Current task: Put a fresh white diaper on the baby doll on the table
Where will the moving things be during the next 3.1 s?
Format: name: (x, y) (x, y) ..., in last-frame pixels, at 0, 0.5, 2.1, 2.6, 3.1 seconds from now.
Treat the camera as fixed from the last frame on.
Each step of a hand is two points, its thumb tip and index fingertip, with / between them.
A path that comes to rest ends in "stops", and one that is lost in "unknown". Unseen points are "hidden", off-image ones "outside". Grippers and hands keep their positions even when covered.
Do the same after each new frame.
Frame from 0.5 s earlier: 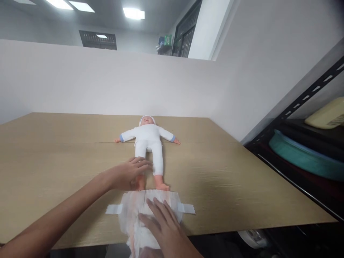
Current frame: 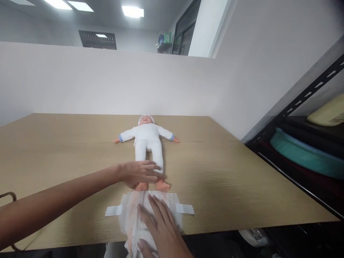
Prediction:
baby doll in white outfit: (147, 140) (147, 140) (153, 134) (155, 133) (152, 135)
white disposable diaper: (149, 229) (150, 226) (145, 166) hidden hidden
left hand: (139, 185)/(155, 183) (152, 179)/(156, 180) (155, 136)/(160, 130) stops
right hand: (146, 243)/(138, 208) (145, 244)/(139, 207) (136, 155)/(139, 149) unknown

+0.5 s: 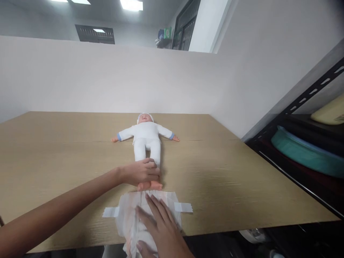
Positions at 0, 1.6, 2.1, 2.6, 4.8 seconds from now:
baby doll in white outfit: (146, 139) (152, 134) (154, 132) (151, 134) (147, 136)
white disposable diaper: (148, 229) (143, 167) hidden hidden (146, 145)
left hand: (150, 180)/(155, 181) (153, 136)/(159, 129) (153, 134)/(161, 128) (152, 135)/(159, 129) (150, 168)/(166, 168)
right hand: (144, 245)/(137, 209) (134, 154)/(137, 148) unknown

